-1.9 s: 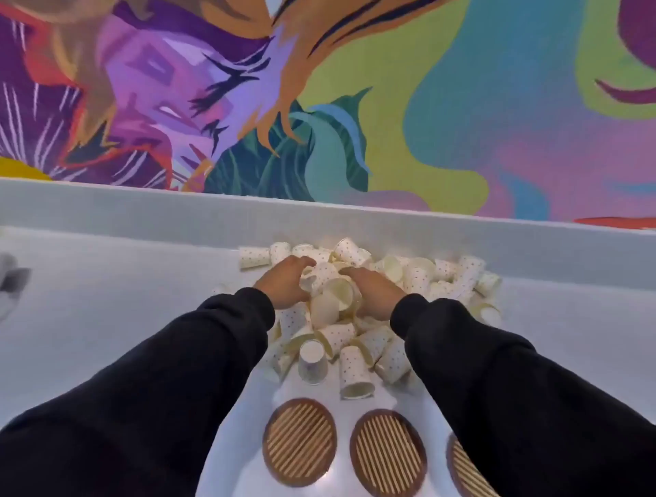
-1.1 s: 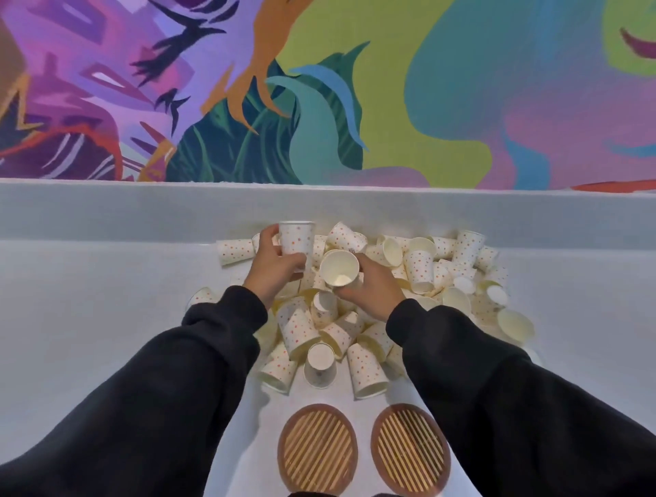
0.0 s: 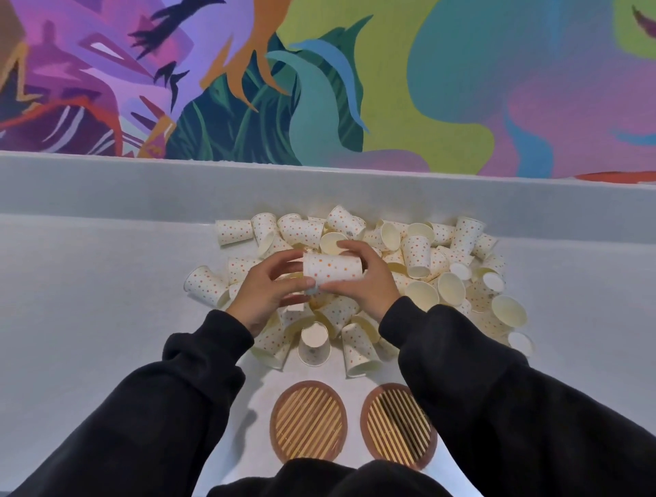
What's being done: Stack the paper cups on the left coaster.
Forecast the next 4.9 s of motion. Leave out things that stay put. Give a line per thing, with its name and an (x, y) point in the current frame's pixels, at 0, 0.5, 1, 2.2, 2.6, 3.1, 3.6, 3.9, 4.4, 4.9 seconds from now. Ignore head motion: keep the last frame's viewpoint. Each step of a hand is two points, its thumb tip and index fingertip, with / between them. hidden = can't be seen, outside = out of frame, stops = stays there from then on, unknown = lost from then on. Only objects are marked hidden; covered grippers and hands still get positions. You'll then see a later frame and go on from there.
dotted paper cup: (334, 268) (334, 273) (328, 284) (291, 293) (301, 316) (307, 386) (309, 415) stops
dotted paper cup: (295, 315) (295, 315) (288, 326) (243, 341) (289, 353) hidden hidden hidden hidden hidden
left hand: (314, 282)/(307, 254) (284, 273)/(273, 275) (308, 303)/(276, 300) (261, 358)/(243, 333) (303, 367)/(289, 320) (322, 423)/(309, 372) (323, 451)/(325, 403) (325, 452)/(329, 395) (279, 391)/(286, 355) (325, 364)/(319, 329)
right hand: (320, 285)/(338, 245) (343, 268)/(346, 266) (332, 280)/(342, 274) (295, 286)/(307, 275) (304, 315)/(313, 289) (316, 404)/(319, 361) (326, 437)/(328, 401) (332, 440)/(332, 415) (357, 381)/(361, 366) (341, 361)/(366, 337)

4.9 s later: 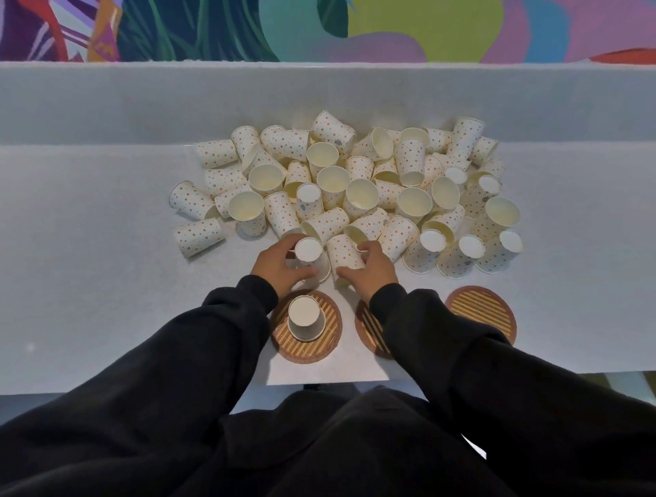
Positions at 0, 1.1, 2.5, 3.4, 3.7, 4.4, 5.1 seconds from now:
dotted paper cup: (344, 255) (326, 272) (306, 315) (306, 315) hidden hidden hidden
dotted paper cup: (199, 236) (199, 236) (199, 236) (273, 255) (300, 301) hidden hidden
dotted paper cup: (326, 224) (326, 224) (326, 224) (334, 226) (343, 234) (309, 307) (307, 314)
left hand: (318, 270)/(310, 239) (314, 338)/(304, 294) (221, 266)/(216, 243) (291, 287)/(277, 244) (316, 329)/(305, 283) (324, 342)/(311, 297) (325, 341)/(316, 295)
right hand: (334, 267)/(358, 246) (323, 300)/(338, 254) (329, 244)/(334, 254) (328, 248)/(342, 235) (336, 266)/(353, 237) (315, 327)/(318, 282) (313, 337)/(311, 294)

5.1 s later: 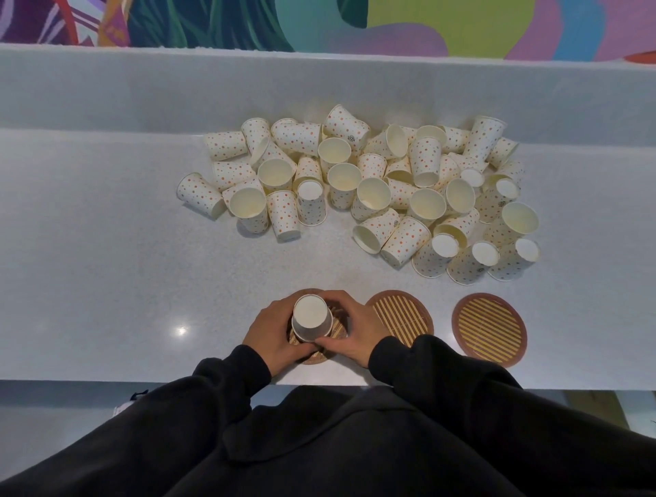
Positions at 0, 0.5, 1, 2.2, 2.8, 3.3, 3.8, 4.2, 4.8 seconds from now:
dotted paper cup: (249, 209) (249, 209) (245, 201) (288, 279) (301, 311) (313, 318) hidden hidden hidden
dotted paper cup: (284, 214) (284, 214) (277, 196) (363, 269) (358, 274) (342, 282) (314, 310) stops
left hand: (329, 345)/(322, 297) (264, 285)/(262, 248) (269, 220)/(239, 192) (290, 295)/(267, 251) (305, 330)/(301, 284) (326, 338)/(316, 293) (319, 348)/(308, 302) (319, 346)/(311, 296) (314, 341)/(305, 300)
right hand: (317, 339)/(317, 295) (339, 287)/(336, 262) (289, 227)/(263, 216) (364, 271)/(370, 239) (361, 280)/(376, 242) (345, 292)/(361, 253) (312, 322)/(319, 279) (313, 328)/(317, 288) (315, 338)/(316, 293)

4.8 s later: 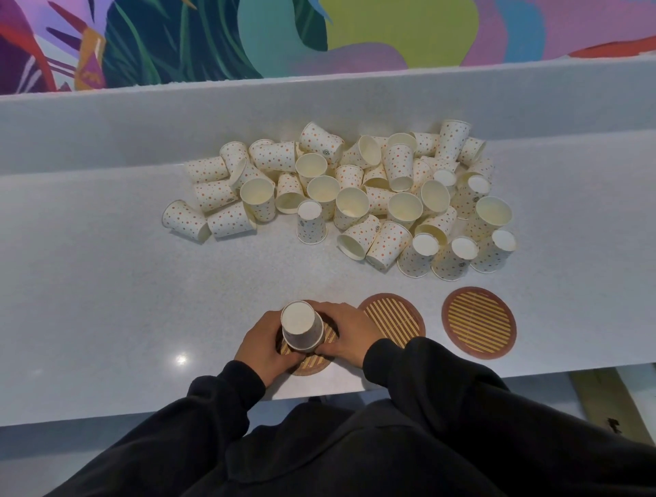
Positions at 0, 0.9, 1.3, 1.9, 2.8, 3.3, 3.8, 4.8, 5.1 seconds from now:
dotted paper cup: (232, 220) (232, 220) (240, 230) (274, 234) (283, 249) (286, 255) hidden hidden hidden
dotted paper cup: (311, 220) (310, 219) (305, 240) (301, 256) hidden hidden hidden hidden hidden
dotted paper cup: (186, 220) (186, 220) (186, 220) (186, 220) (204, 236) (279, 226) (291, 252) (291, 235) (293, 288)
left hand: (309, 351)/(296, 312) (223, 229)/(214, 197) (248, 246)/(233, 224) (285, 252)/(274, 220) (199, 243)/(203, 221) (288, 236)/(273, 206) (300, 267)/(287, 236) (300, 268)/(287, 214) (300, 322)/(293, 261)
right hand: (310, 348)/(306, 304) (291, 229)/(301, 200) (297, 239)/(299, 222) (283, 269)/(291, 228) (290, 270)/(297, 237) (289, 271)/(297, 240) (289, 273)/(300, 243) (304, 274)/(309, 230) (311, 319)/(312, 275)

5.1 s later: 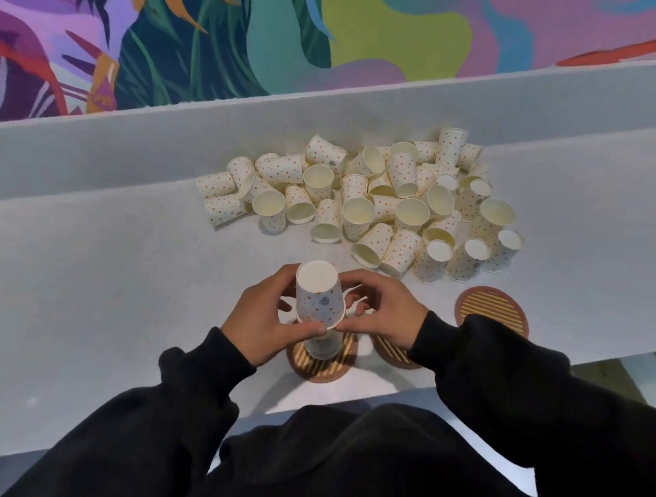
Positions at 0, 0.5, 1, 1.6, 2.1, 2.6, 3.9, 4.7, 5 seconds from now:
dotted paper cup: (319, 294) (318, 324) stops
dotted paper cup: (327, 220) (327, 220) (327, 220) (327, 220) (324, 221) (315, 251) (416, 308) hidden hidden
dotted paper cup: (372, 245) (372, 245) (372, 245) (372, 245) (354, 244) (343, 253) (434, 263) (412, 314) (414, 316)
left hand: (327, 327)/(316, 267) (326, 350)/(317, 302) (327, 358)/(317, 308) (278, 312)/(284, 277) (330, 254)/(328, 229) (321, 261)/(306, 235) (433, 321)/(408, 273) (416, 340)/(407, 299) (415, 341)/(403, 302)
right hand: (336, 324)/(333, 281) (335, 341)/(333, 309) (336, 342)/(331, 311) (361, 283)/(366, 269) (349, 261)/(363, 250) (338, 252)/(345, 267) (433, 292)/(437, 255) (414, 340)/(422, 300) (412, 340)/(416, 301)

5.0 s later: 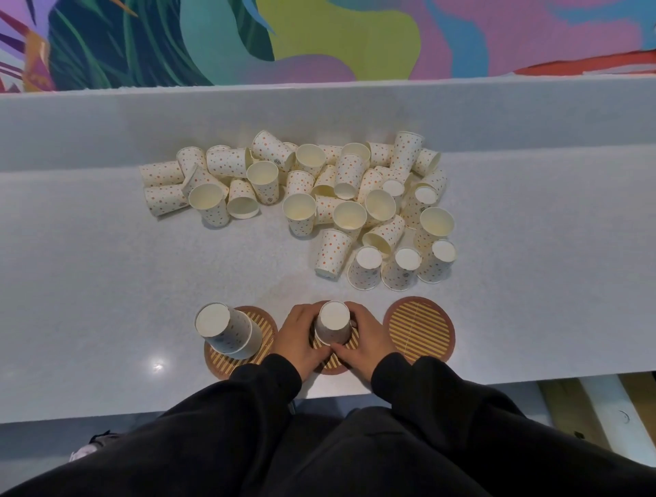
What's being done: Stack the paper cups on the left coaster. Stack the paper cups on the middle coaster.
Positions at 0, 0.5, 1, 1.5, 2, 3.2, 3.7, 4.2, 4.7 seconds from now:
dotted paper cup: (243, 199) (243, 199) (243, 199) (243, 199) (239, 196) (227, 199) (225, 202) (233, 203) (228, 206)
dotted paper cup: (209, 204) (209, 204) (209, 204) (209, 204) (212, 201) (198, 225) (202, 218) hidden hidden
dotted paper cup: hidden hidden hidden hidden hidden (157, 213) (165, 228) (173, 243) (192, 225)
left hand: (333, 347)/(327, 306) (335, 350)/(323, 310) (309, 276)/(314, 232) (205, 201)/(204, 172) (202, 218)/(225, 196) (189, 217)/(205, 225) (192, 211)/(189, 197) (175, 238)/(169, 232) (182, 215)/(179, 201)
right hand: (330, 346)/(338, 306) (331, 348)/(336, 308) (351, 280)/(342, 260) (248, 194)/(259, 195) (230, 189)/(255, 194) (206, 209)/(226, 197) (205, 214)/(222, 204) (214, 212)/(232, 202) (206, 218)/(220, 208)

